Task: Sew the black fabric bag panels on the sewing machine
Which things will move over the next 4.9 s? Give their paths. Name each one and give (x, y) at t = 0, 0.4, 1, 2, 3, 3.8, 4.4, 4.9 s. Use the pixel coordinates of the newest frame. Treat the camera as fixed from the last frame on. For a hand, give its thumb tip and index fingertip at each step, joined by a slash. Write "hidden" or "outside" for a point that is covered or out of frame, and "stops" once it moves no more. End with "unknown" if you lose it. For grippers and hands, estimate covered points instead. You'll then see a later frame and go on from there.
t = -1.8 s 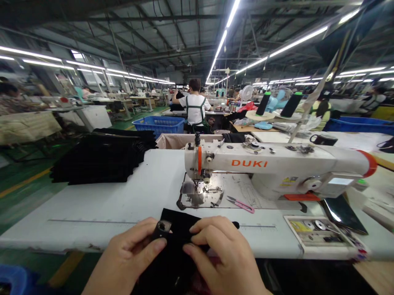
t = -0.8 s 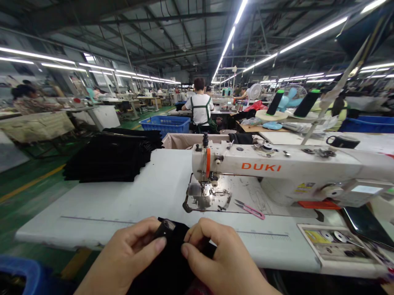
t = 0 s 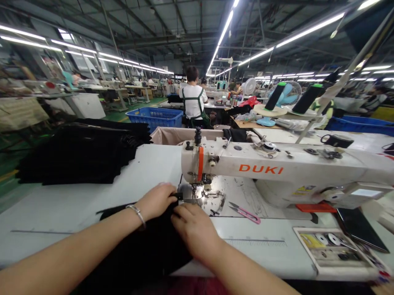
black fabric bag panel with zipper: (148, 246) (154, 211) (154, 212) (154, 208) (162, 206) (160, 208) (163, 199) (164, 199)
left hand: (176, 197)/(175, 199) (190, 194)/(194, 192) (185, 198)/(194, 195) (186, 230)/(194, 199) (170, 218)/(177, 208) (182, 237)/(197, 228) (180, 225)/(198, 217) (182, 230)/(195, 232)
right hand: (175, 224)/(171, 221) (195, 211)/(191, 209) (193, 213)/(187, 208) (203, 219)/(189, 209) (191, 246)/(190, 247) (195, 245)/(192, 251) (194, 241)/(189, 238) (198, 240)/(192, 241)

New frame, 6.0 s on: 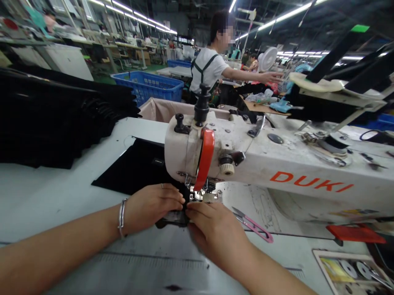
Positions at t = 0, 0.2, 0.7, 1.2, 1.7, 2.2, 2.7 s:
black fabric bag panel with zipper: (142, 170) (142, 164) (145, 160) (139, 197) (130, 255) (120, 252) (111, 246)
left hand: (175, 203)/(184, 209) (179, 193)/(185, 199) (181, 186)/(185, 188) unknown
right hand: (191, 222)/(184, 215) (192, 216)/(185, 206) (193, 211)/(184, 208) (210, 210)/(205, 209) (203, 207)/(201, 206) (199, 208)/(200, 205) (203, 208)/(199, 205)

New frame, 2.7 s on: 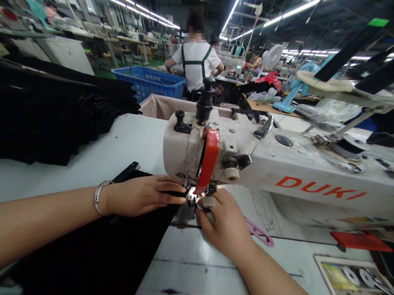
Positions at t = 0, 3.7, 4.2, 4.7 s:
black fabric bag panel with zipper: (108, 246) (103, 234) stops

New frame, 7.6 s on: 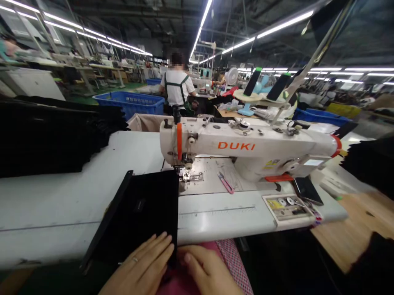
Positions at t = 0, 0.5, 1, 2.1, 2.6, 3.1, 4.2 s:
black fabric bag panel with zipper: (142, 217) (142, 215) (143, 213) (149, 216) (146, 211) (146, 186) (151, 159)
right hand: (184, 255)/(172, 258) (177, 223)/(179, 212) (157, 237)/(151, 252) (171, 263)/(171, 285) (175, 263)/(170, 269) (177, 228)/(173, 233) (182, 191)/(177, 186)

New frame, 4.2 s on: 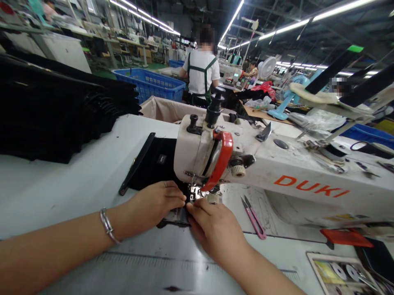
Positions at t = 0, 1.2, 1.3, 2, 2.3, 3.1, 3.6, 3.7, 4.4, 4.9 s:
black fabric bag panel with zipper: (157, 168) (127, 238) (124, 248) (127, 238) (128, 235) (131, 225) (138, 192) (141, 188) (146, 183) (150, 172)
right hand: (193, 217)/(186, 207) (211, 206)/(206, 206) (210, 201)/(207, 202) (195, 228)/(186, 229) (205, 212)/(200, 214) (199, 235)/(184, 237) (201, 222)/(186, 211) (201, 220)/(187, 208) (192, 219)/(186, 218) (197, 212)/(188, 209)

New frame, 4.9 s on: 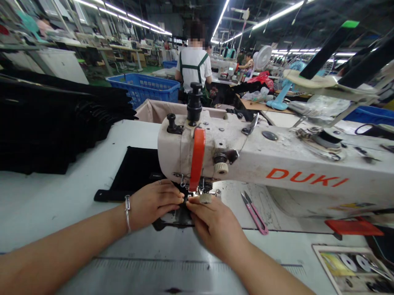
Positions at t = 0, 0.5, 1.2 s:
left hand: (179, 203)/(185, 202) (178, 200)/(181, 202) (182, 193)/(186, 197)
right hand: (195, 213)/(185, 211) (196, 206)/(196, 209) (194, 204)/(189, 203)

